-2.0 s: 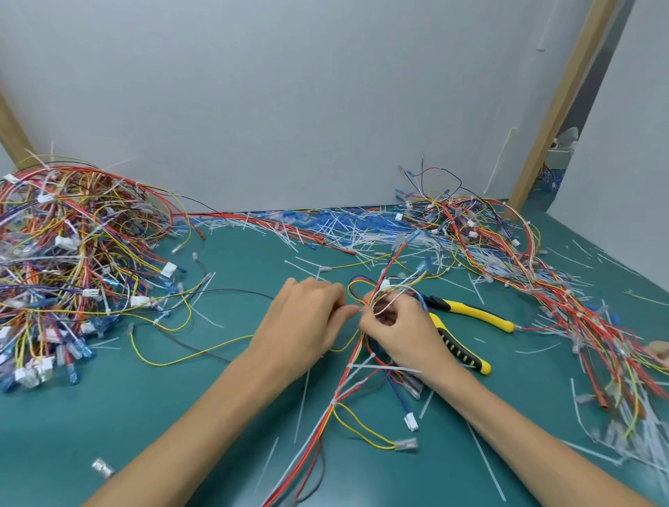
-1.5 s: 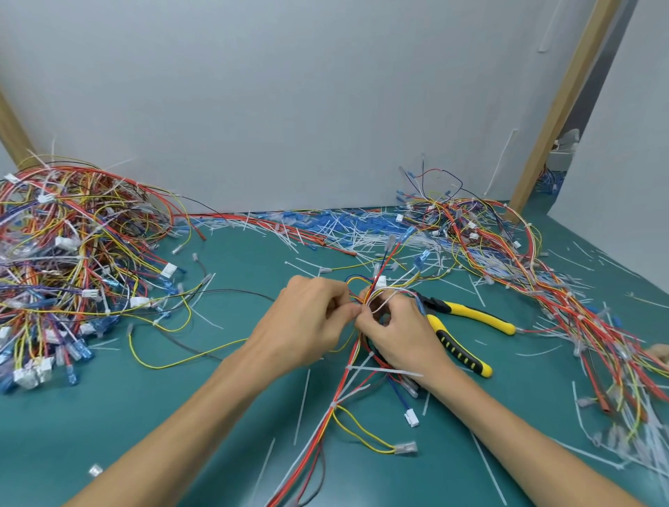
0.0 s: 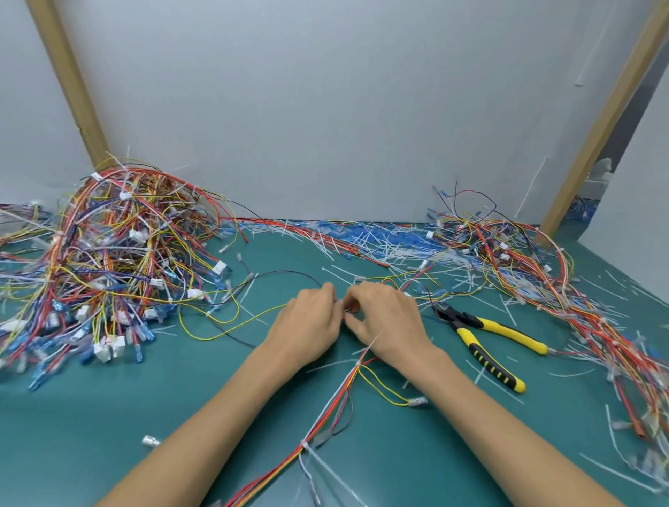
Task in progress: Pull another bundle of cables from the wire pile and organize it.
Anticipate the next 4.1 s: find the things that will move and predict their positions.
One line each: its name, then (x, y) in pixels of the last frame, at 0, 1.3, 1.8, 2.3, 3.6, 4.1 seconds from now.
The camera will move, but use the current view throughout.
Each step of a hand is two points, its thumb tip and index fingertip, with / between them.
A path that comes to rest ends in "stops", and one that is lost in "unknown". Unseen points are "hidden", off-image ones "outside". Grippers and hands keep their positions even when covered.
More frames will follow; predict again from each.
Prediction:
multicolored zip-tied cable bundle: (350, 374) (360, 351) (362, 340) (350, 337) (319, 348) (403, 349)
left hand: (342, 299)/(328, 309) (363, 416)/(360, 369) (310, 343)/(355, 332) (298, 343)/(340, 329) (424, 313)/(425, 309) (414, 345)/(406, 343)
right hand: (342, 310)/(347, 305) (390, 355)/(386, 331) (406, 339)/(397, 339) (404, 331)/(406, 335) (425, 321)/(419, 334) (419, 324)/(419, 339)

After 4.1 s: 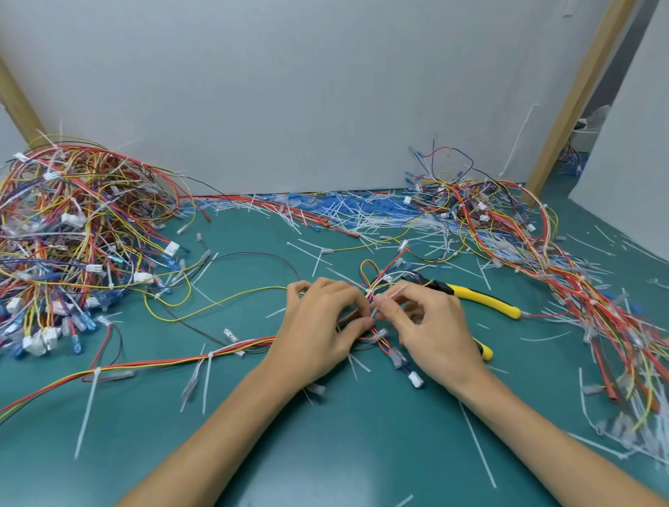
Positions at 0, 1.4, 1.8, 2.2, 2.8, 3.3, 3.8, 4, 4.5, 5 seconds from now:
multicolored zip-tied cable bundle: (361, 322) (338, 318) (338, 322) (347, 319) (358, 308) (331, 314) (334, 316) (331, 318) (335, 316) (337, 308)
left hand: (373, 318)/(364, 316) (342, 318)/(336, 317) (341, 322)/(337, 319) (341, 317)/(332, 322) (353, 313)/(347, 316) (318, 313)/(321, 311) (341, 320)/(326, 323) (330, 323)/(324, 323) (332, 326)/(330, 288) (325, 307)/(327, 302)
right hand: (376, 295)/(377, 311) (374, 307)/(379, 269) (350, 317)/(367, 327) (357, 320)/(354, 343) (363, 308)/(360, 334) (383, 289)/(372, 308) (366, 302)/(383, 284) (352, 316)/(371, 346) (346, 322)/(359, 354) (346, 329)/(367, 353)

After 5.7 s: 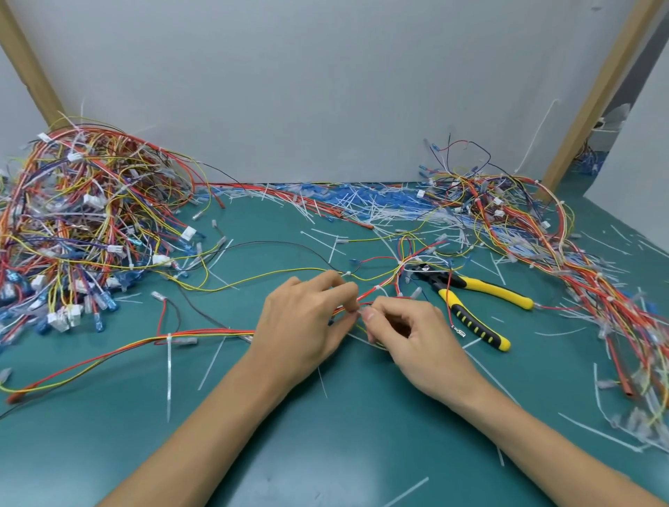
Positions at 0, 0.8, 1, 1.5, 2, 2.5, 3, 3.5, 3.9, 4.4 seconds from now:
multicolored zip-tied cable bundle: (361, 299) (344, 297) (346, 294) (348, 280) (334, 278) (335, 285) (336, 287) (340, 291) (361, 280) (363, 273)
left hand: (354, 311)/(347, 311) (306, 305)/(333, 296) (308, 320)/(328, 296) (327, 293)/(319, 299) (313, 285)/(308, 280) (314, 295)/(313, 299) (314, 294)/(315, 296) (320, 300)/(317, 308) (314, 299)/(310, 296) (314, 309)/(327, 295)
right hand: (364, 310)/(379, 343) (401, 282)/(409, 309) (409, 273)/(413, 300) (417, 272)/(421, 296) (325, 297)/(343, 323) (327, 314)/(345, 332) (326, 314)/(342, 335) (325, 314)/(345, 337) (385, 274)/(392, 300) (401, 261)/(398, 287)

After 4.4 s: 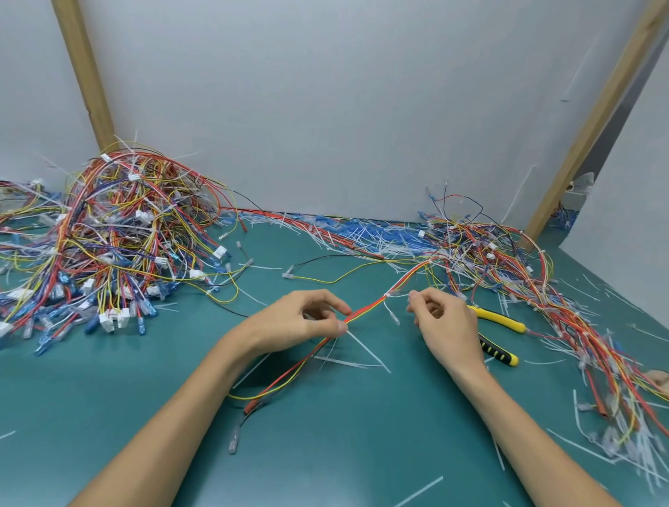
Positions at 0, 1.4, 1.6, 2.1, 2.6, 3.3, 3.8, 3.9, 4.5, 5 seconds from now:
multicolored zip-tied cable bundle: (382, 299) (390, 309) (394, 308) (368, 282) (401, 363) (401, 341) (385, 339) (384, 338) (346, 339) (319, 346)
left hand: (342, 327)/(351, 316) (338, 328)/(339, 331) (340, 328)/(336, 328) (288, 284)/(302, 276) (331, 385)/(347, 392) (330, 298)/(353, 297) (348, 275)/(363, 275) (347, 276)/(361, 277) (358, 282)/(350, 283) (320, 267)/(321, 260)
right hand: (412, 290)/(410, 314) (351, 338)/(362, 358) (349, 336)/(359, 355) (440, 276)/(427, 307) (400, 285)/(388, 292) (408, 295)/(399, 287) (395, 327)/(367, 303) (394, 318)/(364, 303) (371, 341)/(333, 329) (411, 293)/(405, 279)

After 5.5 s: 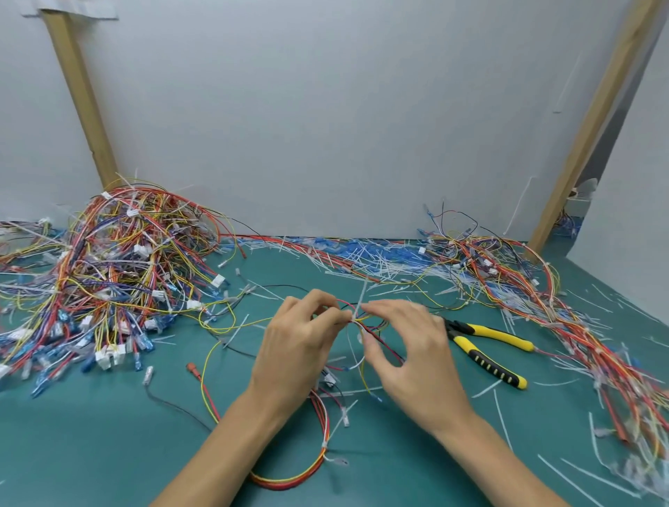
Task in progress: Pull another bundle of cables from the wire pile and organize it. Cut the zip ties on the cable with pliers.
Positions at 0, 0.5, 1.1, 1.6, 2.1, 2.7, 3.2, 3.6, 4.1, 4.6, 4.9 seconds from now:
multicolored zip-tied cable bundle: (319, 397) (328, 405) (319, 402) (315, 393) (316, 406) (324, 414) (324, 414) (325, 415) (324, 417) (329, 417) (339, 402)
yellow and black cutting pliers: (479, 344) (479, 344) (479, 344) (461, 333) (439, 339) (425, 349) (424, 354) (420, 358) (422, 355) (441, 342) (461, 333)
left hand: (344, 320)/(347, 316) (359, 333)/(358, 312) (356, 334)/(352, 328) (352, 335)/(351, 330) (350, 337)/(352, 331) (361, 338)/(365, 332) (363, 341)/(363, 334) (362, 344)/(364, 338) (365, 343)/(365, 338) (391, 355)/(383, 328) (368, 340)/(368, 314)
right hand: (365, 333)/(362, 308) (369, 330)/(368, 324) (436, 293)/(432, 284) (447, 336)/(466, 336) (429, 356)/(435, 342) (415, 370)/(422, 336) (415, 371)/(432, 364) (412, 368)/(437, 373) (415, 367)/(439, 374) (399, 349)/(412, 350) (412, 338)/(431, 344)

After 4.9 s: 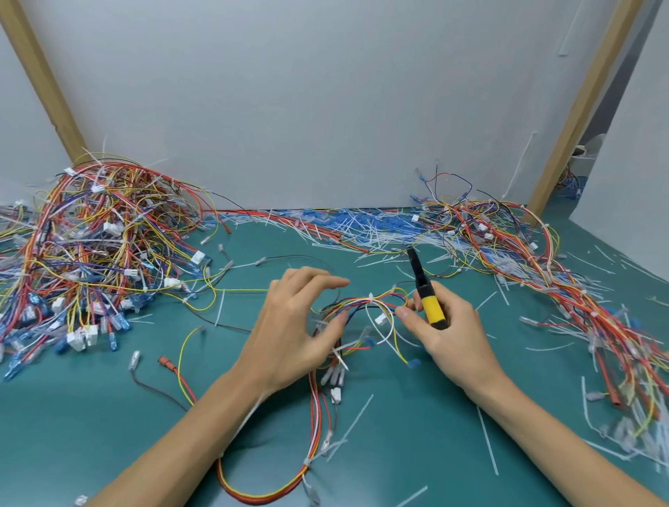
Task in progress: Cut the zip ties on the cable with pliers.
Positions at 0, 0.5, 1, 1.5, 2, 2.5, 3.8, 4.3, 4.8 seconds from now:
multicolored zip-tied cable bundle: (319, 374) (352, 345) (329, 261) (329, 292) (347, 306) (343, 318) (341, 313) (337, 315) (332, 301)
yellow and black cutting pliers: (429, 298) (472, 282) (490, 278) (440, 297) (428, 303) (405, 321) (414, 324) (417, 316) (419, 317)
left hand: (348, 311)/(348, 284) (374, 392)/(320, 377) (273, 273)/(281, 272) (269, 308)/(287, 304) (341, 310)/(350, 297) (349, 317)/(348, 317) (331, 315)/(334, 316) (338, 326)/(335, 313) (329, 301)/(326, 312)
right hand: (395, 307)/(414, 313) (437, 285)/(453, 301) (448, 276)/(463, 281) (418, 300)/(424, 278) (397, 312)/(428, 318) (380, 331)/(404, 326) (407, 339)/(417, 318) (403, 328)/(415, 309) (415, 335)/(425, 310)

